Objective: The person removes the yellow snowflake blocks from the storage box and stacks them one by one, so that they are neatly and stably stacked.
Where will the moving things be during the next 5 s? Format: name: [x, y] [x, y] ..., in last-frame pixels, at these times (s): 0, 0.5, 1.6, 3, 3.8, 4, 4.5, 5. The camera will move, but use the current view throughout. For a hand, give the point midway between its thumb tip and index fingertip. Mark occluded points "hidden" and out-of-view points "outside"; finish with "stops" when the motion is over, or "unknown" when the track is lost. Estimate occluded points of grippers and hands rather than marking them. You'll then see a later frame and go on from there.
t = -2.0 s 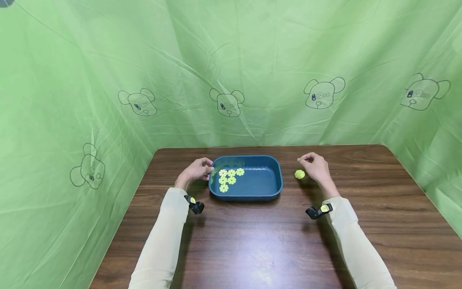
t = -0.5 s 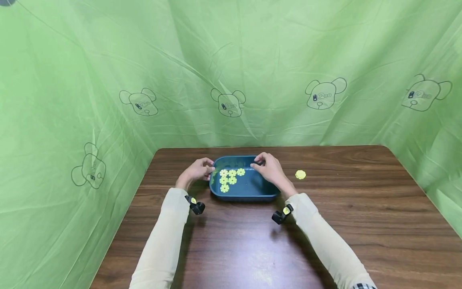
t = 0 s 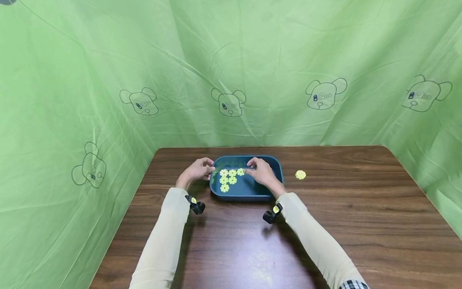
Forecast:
yellow snowflake block: [241, 172] [241, 172] [246, 179] [259, 163] [277, 160] [282, 162] [295, 165] [301, 169]
right hand: [245, 168] [241, 172] [247, 177] [262, 161] [281, 159] [286, 160] [299, 165] [306, 169]

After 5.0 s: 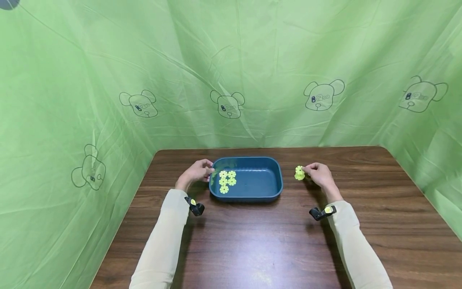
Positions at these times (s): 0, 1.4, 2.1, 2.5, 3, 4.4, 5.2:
right hand: [304, 169] [306, 166] [288, 159] [274, 159] [262, 161] [235, 176] [233, 183]

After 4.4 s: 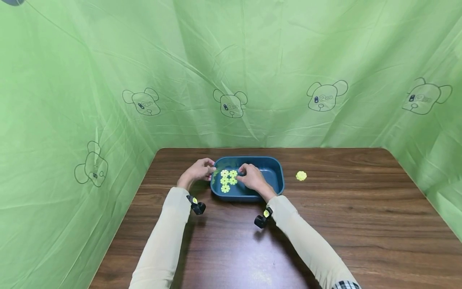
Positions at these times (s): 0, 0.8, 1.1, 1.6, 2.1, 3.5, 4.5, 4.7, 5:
yellow snowflake block: [233, 181] [233, 181] [231, 182] [232, 183] [235, 176] [263, 161] [288, 163] [294, 165] [300, 168]
right hand: [236, 175] [234, 183] [233, 183] [234, 183] [236, 175] [267, 160] [294, 163] [299, 165] [305, 168]

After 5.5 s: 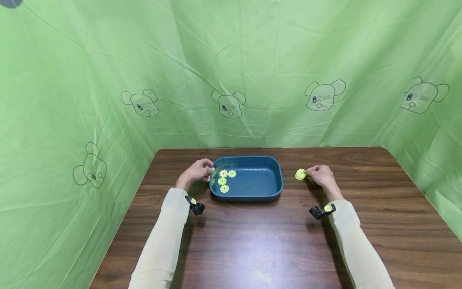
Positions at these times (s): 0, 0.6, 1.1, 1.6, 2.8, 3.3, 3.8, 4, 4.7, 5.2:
right hand: [307, 173] [307, 173] [302, 174] [300, 177] [289, 156] [269, 156] [250, 164] [246, 167] [234, 172] [231, 174]

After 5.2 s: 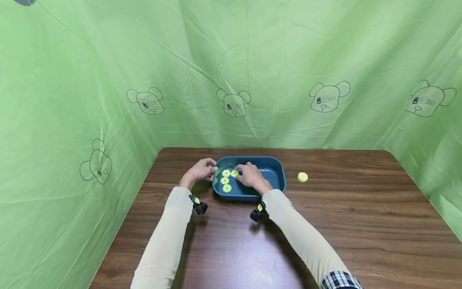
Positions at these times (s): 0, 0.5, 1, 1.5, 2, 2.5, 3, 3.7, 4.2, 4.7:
yellow snowflake block: [235, 173] [236, 177] [239, 179] [242, 170] [251, 162] [266, 158] [279, 160] [299, 164] [304, 173] [303, 174]
right hand: [234, 173] [235, 178] [240, 178] [243, 169] [254, 160] [269, 156] [283, 158] [303, 163] [309, 173] [309, 174]

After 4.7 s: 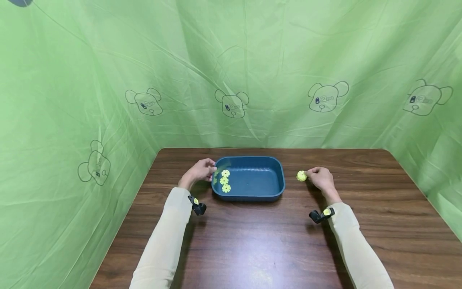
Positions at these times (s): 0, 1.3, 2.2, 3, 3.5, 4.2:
right hand: [308, 174] [296, 162] [256, 166] [232, 176] [226, 186] [229, 188]

